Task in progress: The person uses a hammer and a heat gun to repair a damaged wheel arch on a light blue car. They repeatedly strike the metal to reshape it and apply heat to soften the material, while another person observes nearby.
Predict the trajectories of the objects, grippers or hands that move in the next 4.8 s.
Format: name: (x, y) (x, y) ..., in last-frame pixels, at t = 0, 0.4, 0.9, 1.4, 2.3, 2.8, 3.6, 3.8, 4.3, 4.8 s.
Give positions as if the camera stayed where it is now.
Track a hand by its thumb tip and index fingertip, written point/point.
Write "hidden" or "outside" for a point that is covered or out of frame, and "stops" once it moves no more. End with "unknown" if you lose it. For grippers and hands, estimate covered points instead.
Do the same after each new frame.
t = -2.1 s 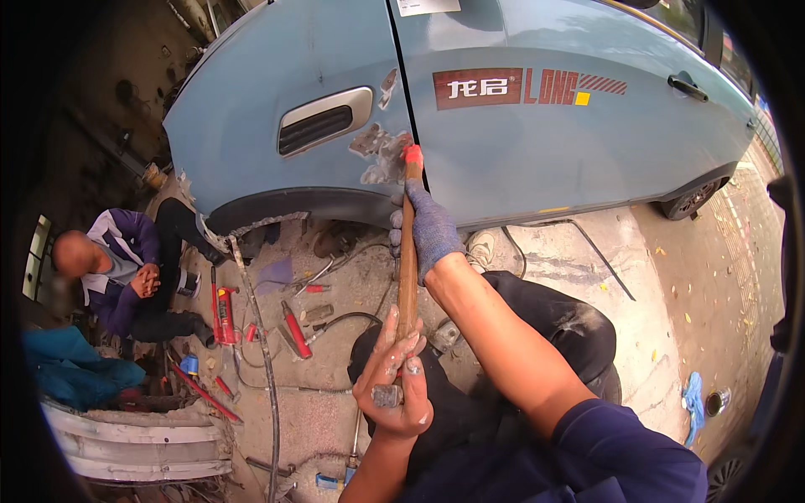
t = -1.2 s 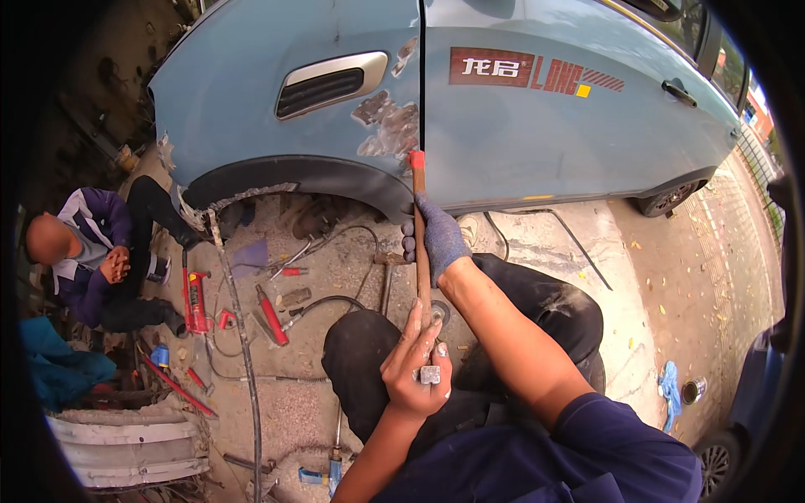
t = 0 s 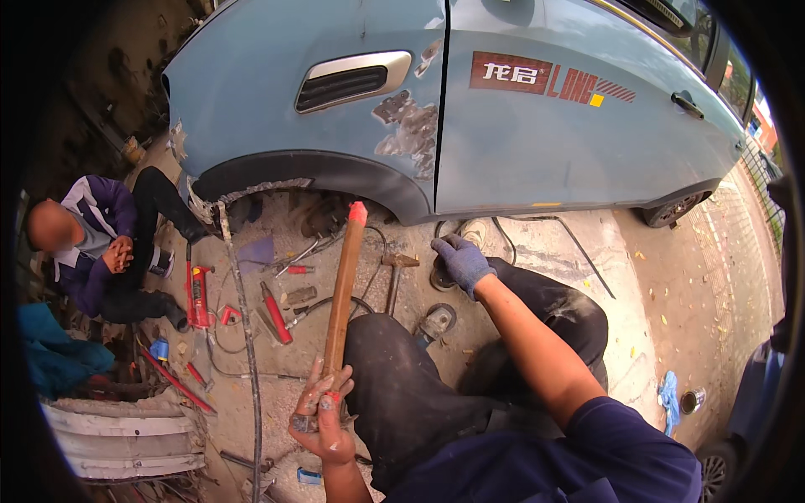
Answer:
wooden-handled claw hammer with red ends: (340, 312) (326, 357) (336, 368) (338, 352) (415, 268) (492, 212) (490, 208) (497, 208) (488, 286) (457, 321)
slide-hammer dent puller with blue grip: (309, 475) (309, 475) (309, 475) (309, 475) (309, 475) (309, 475) (309, 475) (309, 475) (345, 410) (351, 412)
left hand: (324, 398)/(328, 379) (301, 381)/(305, 376) (313, 404)/(323, 400) (315, 395)/(324, 402) (362, 256)/(345, 246) (412, 295)/(398, 283) (415, 298)/(402, 288) (378, 293)/(377, 284) (356, 423)/(342, 423) (355, 421)/(346, 429)
right hand: (432, 243)/(434, 251) (433, 283)/(439, 280) (422, 160)/(441, 140) (412, 306)/(416, 284) (416, 279)/(416, 256) (473, 224)/(483, 205) (471, 222)/(492, 203) (463, 218)/(488, 204) (455, 291)/(464, 283) (434, 308)/(443, 300)

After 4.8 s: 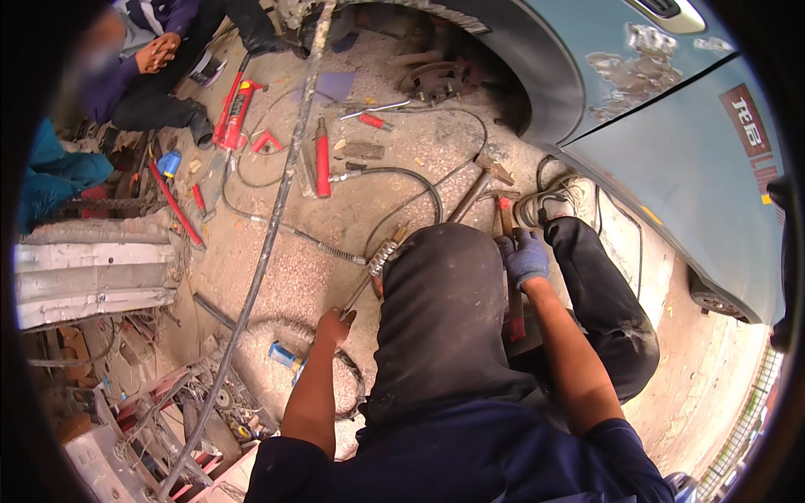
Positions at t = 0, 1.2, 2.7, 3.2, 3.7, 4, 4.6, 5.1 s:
wooden-handled claw hammer with red ends: (512, 262) (708, 375) stops
slide-hammer dent puller with blue grip: (353, 298) (511, 313) (568, 268) (572, 268) (616, 298) (546, 261) (611, 294) (612, 288)
left hand: (356, 312)/(341, 315) (403, 405)/(389, 373) (433, 423)/(410, 410) (438, 419)/(418, 411) (444, 416)/(433, 391) (447, 415)/(440, 387) (442, 409)/(436, 383) (438, 412)/(430, 386)
right hand: (505, 239)/(516, 235) (538, 199)/(499, 225) (605, 133)/(563, 140) (609, 134)/(565, 138) (623, 75)/(602, 80) (524, 221)/(518, 230) (623, 82)/(601, 84) (623, 72)/(617, 79)

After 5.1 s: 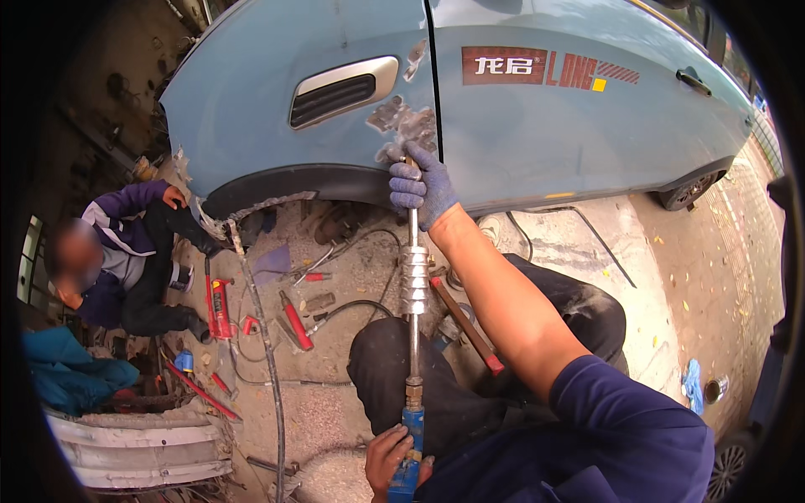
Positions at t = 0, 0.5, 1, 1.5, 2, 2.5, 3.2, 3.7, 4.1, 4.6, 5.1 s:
slide-hammer dent puller with blue grip: (414, 317) (413, 320) (410, 323) (413, 317) (416, 312) (415, 311) (413, 310) (417, 311) (418, 308) (413, 315) (363, 375)
left hand: (434, 459)/(410, 440) (430, 458)/(413, 443) (394, 464)/(378, 438) (406, 465)/(388, 442) (415, 465)/(388, 452) (411, 466)/(389, 444) (410, 460)/(380, 427) (421, 463)/(393, 431) (421, 458)/(396, 432) (403, 457)/(385, 428) (357, 480)/(349, 459)
right hand: (409, 141)/(402, 155) (409, 140)/(406, 155) (405, 160)/(400, 164) (403, 143)/(399, 147) (402, 140)/(400, 146) (401, 224)/(386, 243) (391, 295)/(394, 310) (397, 295)/(392, 314) (411, 127)/(402, 148) (402, 133)/(399, 151) (341, 259)/(342, 270)

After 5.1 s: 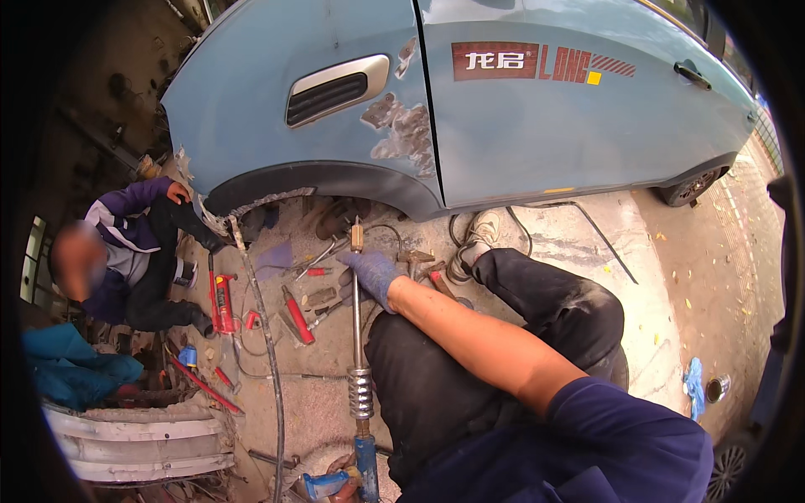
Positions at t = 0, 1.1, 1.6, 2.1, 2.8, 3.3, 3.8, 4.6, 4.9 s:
wooden-handled claw hammer with red ends: (443, 287) (443, 287) (443, 287) (458, 315) (489, 255) (476, 283) (444, 255) (445, 223) (434, 219)
slide-hammer dent puller with blue grip: (360, 367) (357, 428) stops
left hand: (353, 472)/(347, 451) (277, 167)/(246, 132) (301, 50)/(239, 16) (298, 53)/(238, 20) (464, 316)/(458, 302) (453, 367)/(464, 343) (428, 346)/(429, 341) (429, 334)/(433, 331) (411, 332)/(420, 325)
right hand: (339, 253)/(340, 264) (428, 130)/(420, 151) (419, 122)/(415, 133) (451, 325)/(457, 306) (492, 272)/(469, 263) (463, 245)/(457, 261) (435, 212)/(430, 232) (428, 176)/(419, 205) (423, 168)/(412, 197)

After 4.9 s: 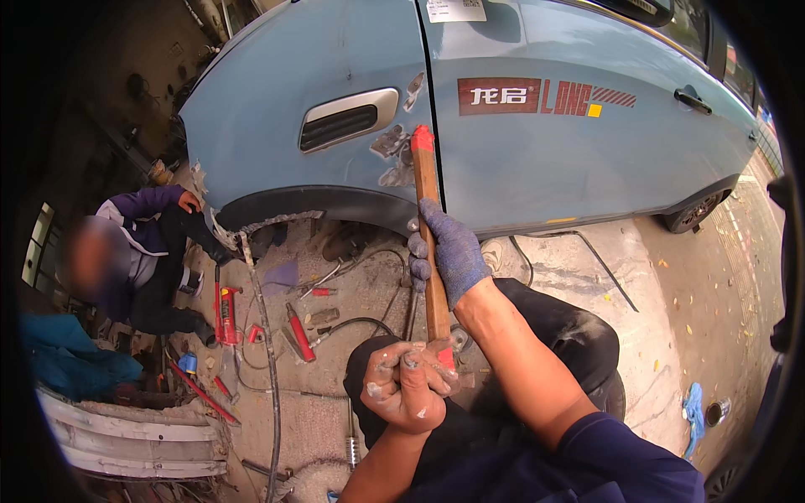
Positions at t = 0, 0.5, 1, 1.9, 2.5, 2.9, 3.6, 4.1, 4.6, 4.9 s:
wooden-handled claw hammer with red ends: (431, 251) (430, 269) (439, 300) (454, 289) (448, 291) (455, 288) (444, 333) (442, 334) (460, 298) (448, 275)
left hand: (407, 354)/(416, 348) (412, 356)/(420, 351) (432, 372)/(439, 368) (453, 357)/(457, 354) (444, 337)/(450, 338) (458, 334)/(463, 336) (462, 351)/(463, 357) (462, 353)/(466, 358) (462, 375)/(461, 378) (455, 364)/(454, 366)
right hand: (427, 199)/(415, 227) (426, 222)/(420, 248) (433, 250)/(426, 275) (448, 253)/(440, 277) (444, 276)/(437, 294) (449, 270)/(445, 289) (435, 176)/(433, 189) (454, 187)/(448, 191) (470, 274)/(443, 288) (455, 243)/(432, 261)

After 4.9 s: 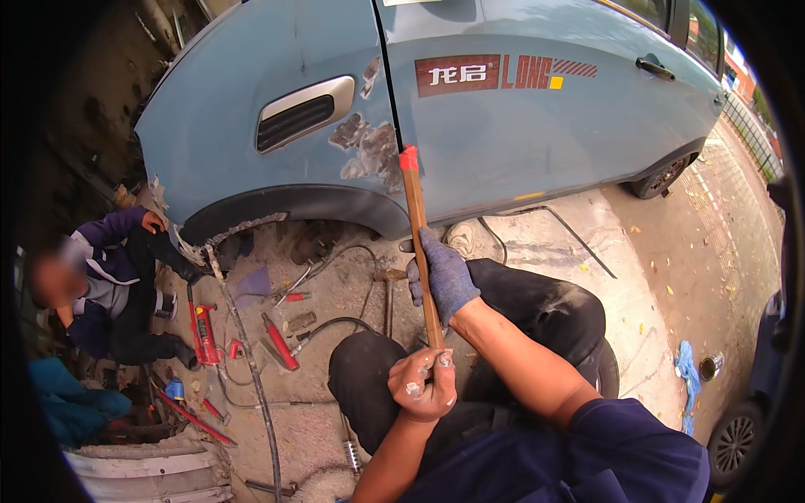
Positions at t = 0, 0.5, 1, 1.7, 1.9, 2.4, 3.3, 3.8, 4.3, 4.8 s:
wooden-handled claw hammer with red ends: (423, 262) (417, 250) (416, 256) (426, 251) (427, 247) (428, 251) (420, 257) (387, 274) stops
left hand: (442, 353)/(442, 355) (447, 346)/(444, 348) (434, 345)/(435, 348) (472, 337)/(470, 341) (480, 331)/(475, 332) (480, 321)/(476, 322) (466, 331)/(461, 334) (425, 340)/(422, 342) (419, 337)/(417, 339) (403, 331)/(406, 334)
right hand: (425, 229)/(404, 250) (417, 221)/(402, 247) (411, 221)/(399, 249) (420, 216)/(410, 245) (422, 209)/(409, 239) (420, 202)/(408, 235) (417, 207)/(404, 239) (381, 232)/(373, 263) (377, 229)/(372, 261) (374, 231)/(368, 261)

